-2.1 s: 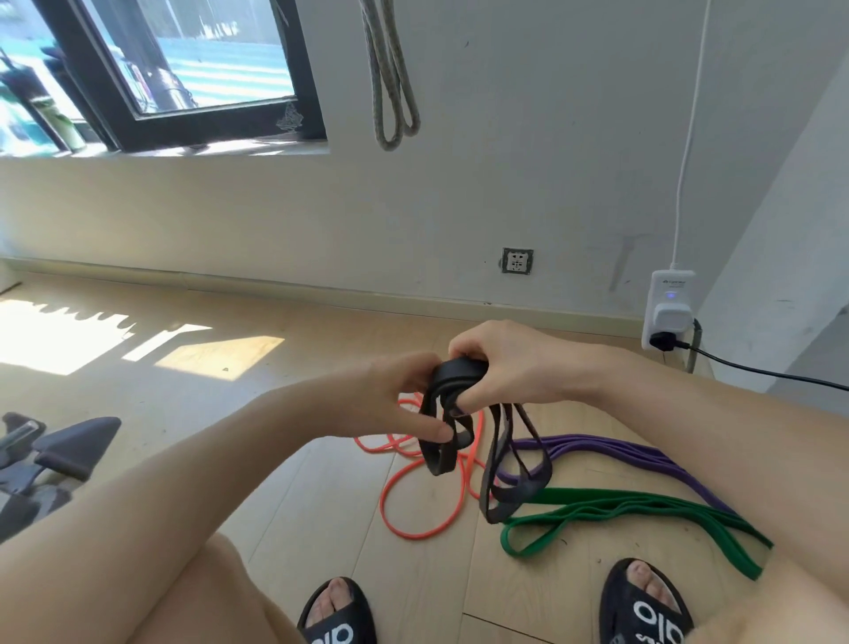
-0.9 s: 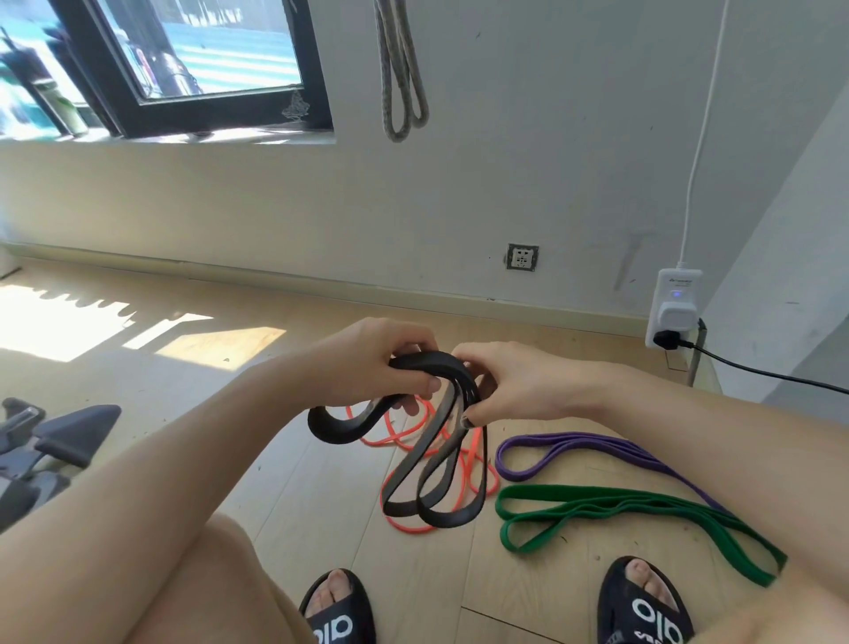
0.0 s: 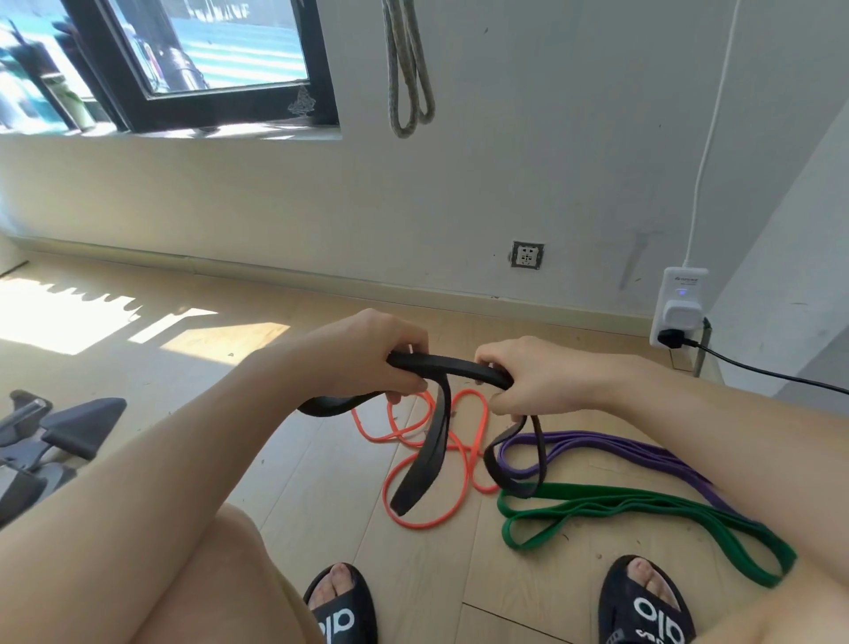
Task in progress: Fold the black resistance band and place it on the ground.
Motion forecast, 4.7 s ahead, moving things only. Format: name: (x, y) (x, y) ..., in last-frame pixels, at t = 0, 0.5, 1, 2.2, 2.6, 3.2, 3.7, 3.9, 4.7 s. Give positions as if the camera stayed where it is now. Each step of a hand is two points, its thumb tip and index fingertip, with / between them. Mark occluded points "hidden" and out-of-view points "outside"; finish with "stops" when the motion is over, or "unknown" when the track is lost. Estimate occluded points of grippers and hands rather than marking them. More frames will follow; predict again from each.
black resistance band: (448, 367) (442, 377) (430, 372) (444, 376) (451, 385) (450, 380) (444, 363) (445, 358) (479, 375)
left hand: (424, 382)/(422, 373) (429, 394)/(422, 386) (414, 391)/(410, 382) (422, 399)/(408, 392) (436, 401)/(428, 400) (439, 393)/(431, 395) (441, 379)/(442, 372) (444, 373)/(443, 371) (441, 405)/(435, 398)
right hand: (488, 404)/(483, 390) (475, 426)/(459, 415) (438, 416)/(436, 404) (466, 410)/(459, 391) (472, 420)/(458, 390) (481, 403)/(469, 387) (467, 427)/(456, 400) (436, 429)/(431, 384) (516, 379)/(513, 375)

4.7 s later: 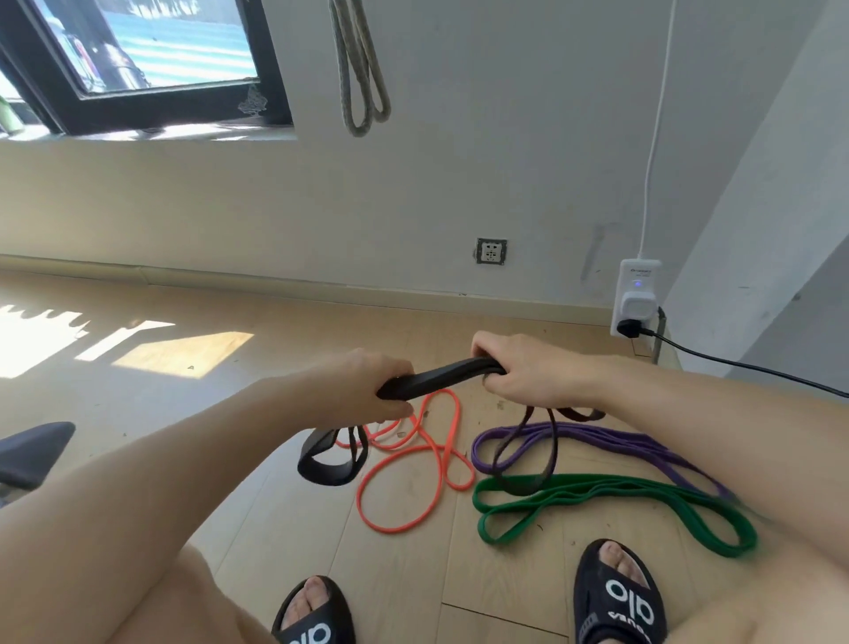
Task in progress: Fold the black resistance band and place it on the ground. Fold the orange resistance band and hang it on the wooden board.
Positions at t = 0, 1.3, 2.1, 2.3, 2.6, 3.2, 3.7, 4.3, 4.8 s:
black resistance band: (440, 377) (559, 376) (547, 373) (545, 372) (548, 371) stops
orange resistance band: (418, 451) (418, 451) (418, 451) (418, 451) (418, 451) (418, 451) (444, 404) (424, 393) (406, 374)
left hand: (407, 409)/(401, 402) (517, 385)/(524, 374) (491, 379)/(495, 366) (502, 381)/(495, 369) (506, 407)/(487, 370) (498, 392)/(483, 373) (441, 409)/(440, 390) (398, 385)/(396, 382) (421, 357)/(421, 340)
right hand: (481, 378)/(478, 374) (599, 398)/(596, 395) (602, 397)/(595, 387) (603, 397)/(599, 379) (587, 402)/(598, 381) (612, 402)/(609, 384) (486, 395)/(475, 377) (432, 401)/(426, 368) (406, 328)/(411, 321)

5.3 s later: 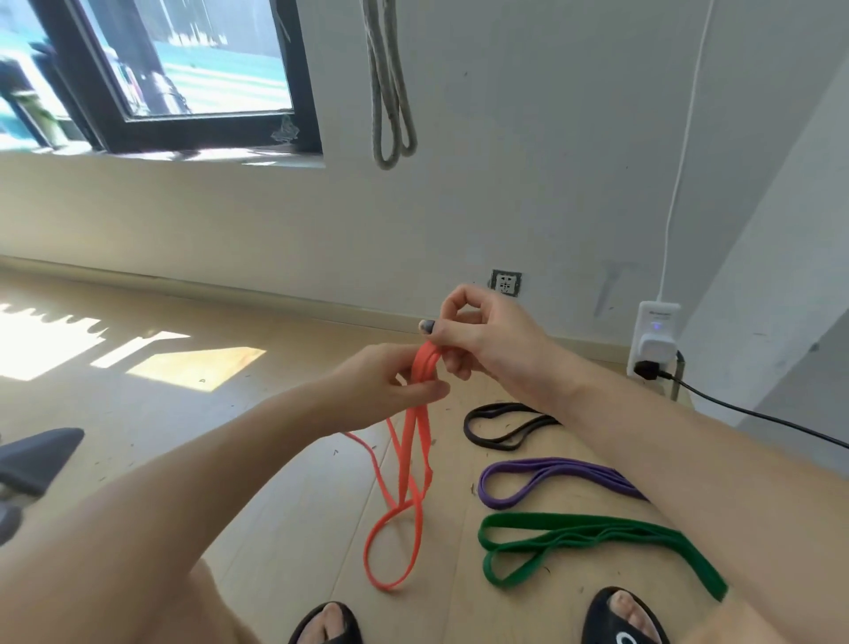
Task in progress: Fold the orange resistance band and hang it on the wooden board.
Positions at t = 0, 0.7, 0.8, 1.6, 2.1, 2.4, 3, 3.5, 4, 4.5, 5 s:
orange resistance band: (419, 405) (391, 392) (395, 397) (411, 364) (411, 353) (402, 387) (428, 336) (430, 356) (423, 351) (436, 336) (440, 354)
left hand: (446, 386)/(446, 390) (431, 362)/(430, 370) (433, 363)/(433, 374) (425, 377)/(408, 382) (420, 364)/(407, 377) (429, 365)/(427, 377) (402, 374)/(384, 371) (408, 368)/(407, 372) (422, 364)/(431, 365) (388, 387)/(376, 388) (442, 368)/(433, 375)
right hand: (425, 327)/(443, 327) (463, 311)/(436, 291) (430, 312)/(406, 304) (487, 293)/(499, 306) (477, 303)/(469, 307) (404, 310)/(413, 351) (483, 264)/(498, 285) (478, 327)/(478, 346) (417, 314)/(404, 359) (491, 275)/(496, 293) (469, 314)/(450, 359)

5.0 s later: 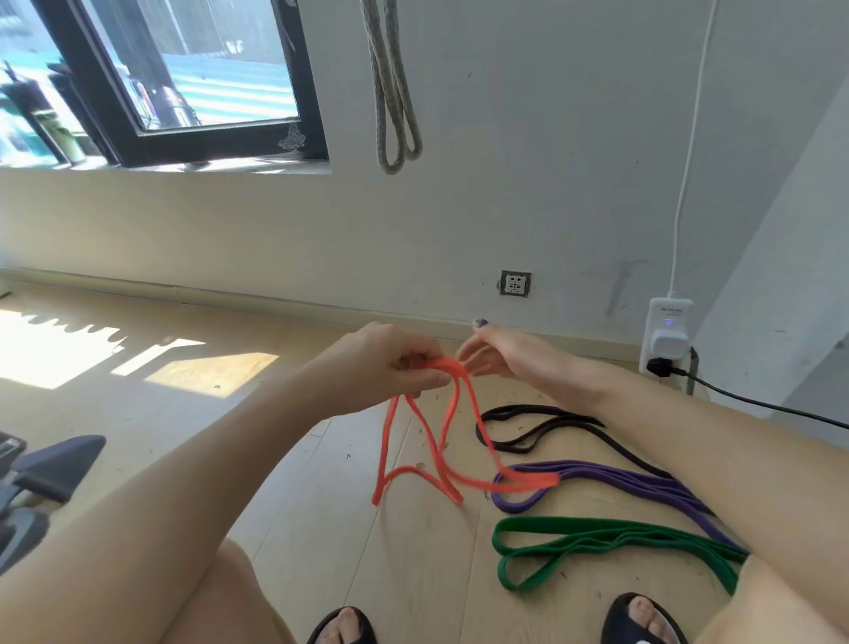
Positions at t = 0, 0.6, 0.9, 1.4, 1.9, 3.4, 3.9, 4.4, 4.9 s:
orange resistance band: (442, 367) (447, 349) (444, 362) (450, 367) (443, 358) (437, 351) (429, 335) (446, 388) (432, 352)
left hand: (448, 376)/(440, 382) (403, 387)/(388, 394) (446, 365)/(436, 377) (424, 398)/(418, 397) (412, 368)/(400, 381) (413, 363)/(408, 365) (442, 380)/(442, 376) (472, 366)/(474, 368) (451, 353)/(452, 353)
right hand: (475, 320)/(457, 365) (480, 301)/(494, 313) (459, 320)/(438, 375) (455, 326)/(492, 353) (467, 326)/(465, 383) (459, 369)/(445, 346) (443, 327)/(435, 302) (419, 297)/(420, 286) (462, 277)/(459, 266)

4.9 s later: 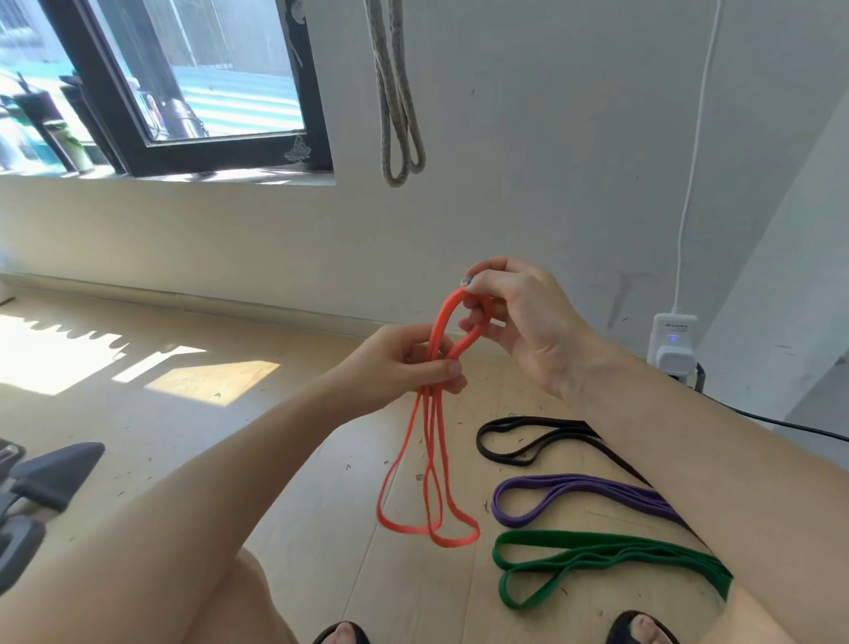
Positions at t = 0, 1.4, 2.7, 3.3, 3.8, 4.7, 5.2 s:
orange resistance band: (435, 365) (413, 425) (415, 390) (421, 389) (434, 378) (425, 406) (429, 380)
left hand: (454, 366)/(455, 366) (460, 384)/(466, 396) (412, 417)/(413, 408) (421, 425)/(423, 419) (399, 415)/(391, 414) (426, 424)/(423, 420) (408, 433)/(412, 425)
right hand: (465, 291)/(463, 280) (420, 309)/(429, 372) (442, 372)/(457, 383) (450, 344)/(464, 361) (488, 352)/(502, 367) (425, 428)/(414, 405) (438, 362)/(433, 356)

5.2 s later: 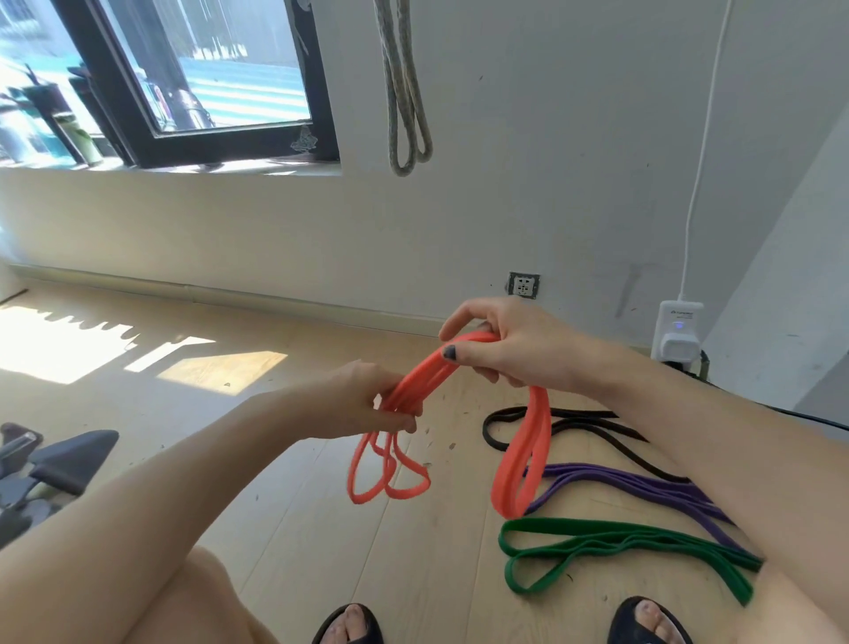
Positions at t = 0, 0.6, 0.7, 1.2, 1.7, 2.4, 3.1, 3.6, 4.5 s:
orange resistance band: (438, 367) (449, 366) (450, 364) (449, 368) (452, 362) (452, 369) (454, 330) (480, 180) outside
left hand: (417, 419)/(421, 411) (420, 409)/(418, 413) (417, 401)/(414, 407) (419, 413)/(416, 414) (418, 407)/(421, 403) (396, 377)/(403, 382) (417, 364)/(416, 370) (443, 199)/(442, 214) outside
right hand: (446, 348)/(442, 343) (486, 339)/(478, 344) (489, 339)/(480, 343) (490, 336)/(481, 342) (494, 328)/(487, 336) (497, 383)/(500, 389) (492, 332)/(488, 341) (523, 192)/(515, 207) outside

